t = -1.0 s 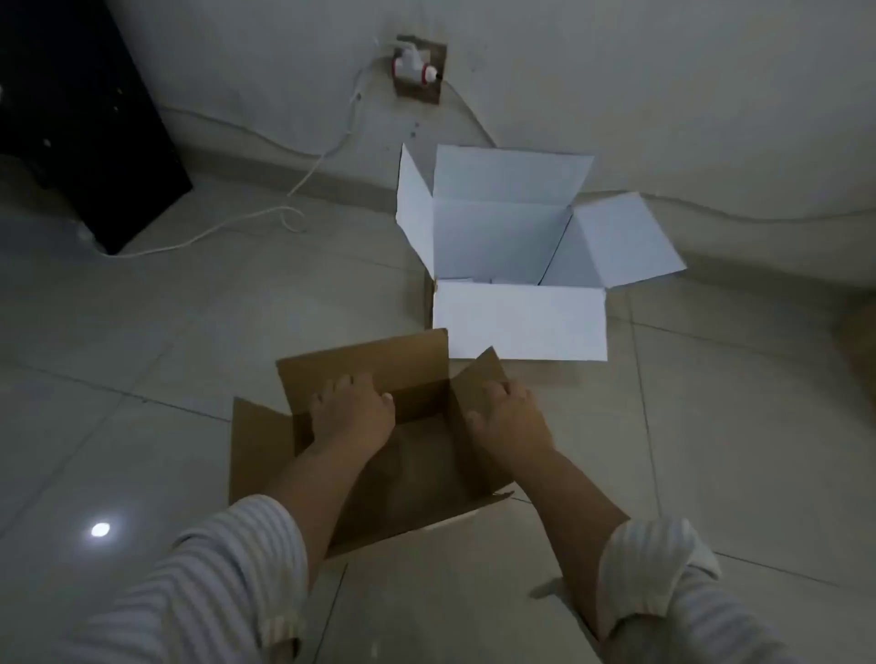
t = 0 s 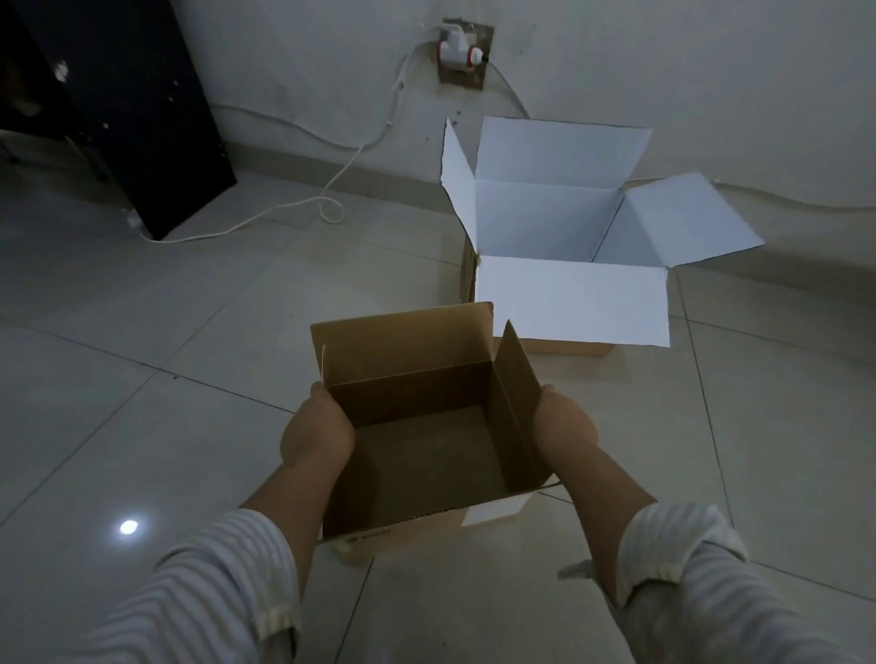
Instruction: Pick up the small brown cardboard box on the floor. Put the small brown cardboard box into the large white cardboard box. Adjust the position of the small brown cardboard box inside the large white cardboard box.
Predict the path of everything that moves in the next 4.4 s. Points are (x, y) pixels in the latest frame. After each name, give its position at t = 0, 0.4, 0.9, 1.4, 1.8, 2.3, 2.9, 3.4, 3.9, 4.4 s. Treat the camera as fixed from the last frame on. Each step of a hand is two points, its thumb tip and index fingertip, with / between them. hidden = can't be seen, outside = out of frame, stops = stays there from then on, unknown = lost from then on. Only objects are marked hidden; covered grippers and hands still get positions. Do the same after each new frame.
small brown cardboard box: (422, 435) (459, 445) (561, 370) (751, 16) outside (610, 77) (572, 191) (562, 219) (566, 220) (609, 218)
large white cardboard box: (568, 240) (568, 240) (568, 240) (568, 240) (568, 240) (568, 240) (568, 240) (568, 240) (563, 231) (603, 228)
left hand: (326, 414)/(317, 387) (364, 399)/(363, 386) (445, 316)/(442, 300) (572, 7)/(560, 11) outside (517, 55)/(516, 49) (501, 173)/(500, 172) (523, 231)/(517, 212) (569, 257)/(536, 272) (594, 251)/(557, 267)
right hand: (546, 416)/(545, 398) (580, 430)/(578, 419) (720, 359)/(710, 344) outside outside (710, 99)/(707, 100) (649, 202)/(650, 199) (623, 246)/(623, 235) (606, 251)/(611, 275) (649, 259)/(654, 288)

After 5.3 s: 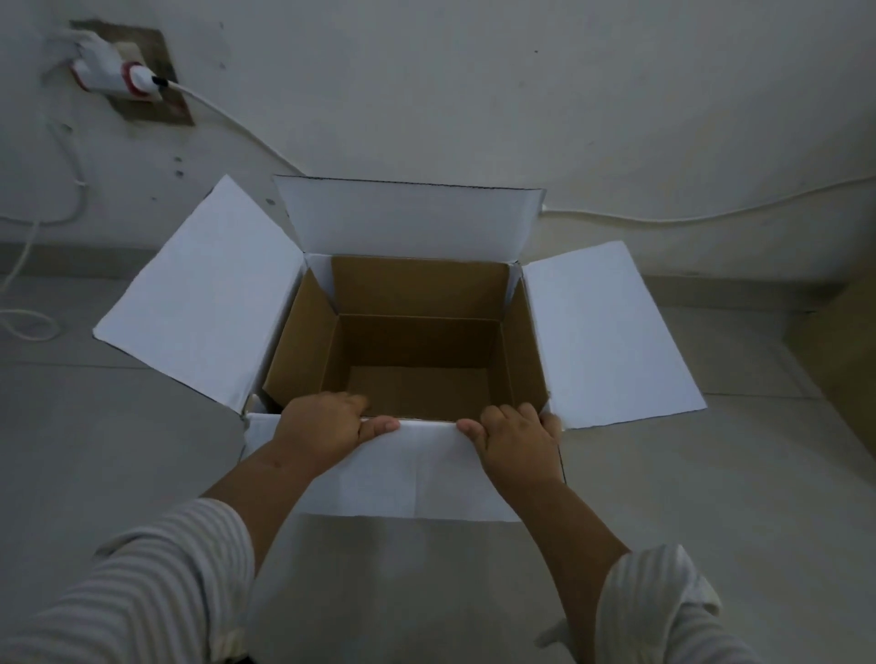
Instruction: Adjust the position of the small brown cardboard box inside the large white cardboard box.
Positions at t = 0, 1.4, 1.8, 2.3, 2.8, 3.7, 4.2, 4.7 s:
small brown cardboard box: (416, 345) (648, 381) (726, 369) (793, 342) (813, 326) (811, 280) (805, 269) (803, 266)
large white cardboard box: (408, 353) (708, 411) (798, 398) (875, 357) outside outside (870, 262) (867, 259)
left hand: (397, 423)/(366, 416) (640, 452)/(580, 415) (710, 432)/(654, 422) (787, 402)/(729, 403) (802, 391)/(754, 390) (804, 342)/(757, 344) (802, 320)/(756, 325) (800, 316)/(754, 322)
right hand: (466, 415)/(483, 428) (725, 455)/(733, 459) (795, 445)/(784, 442) (843, 413)/(843, 412) (870, 395)/(862, 395) outside/(852, 346) (852, 326)/(850, 326) (848, 322)/(847, 321)

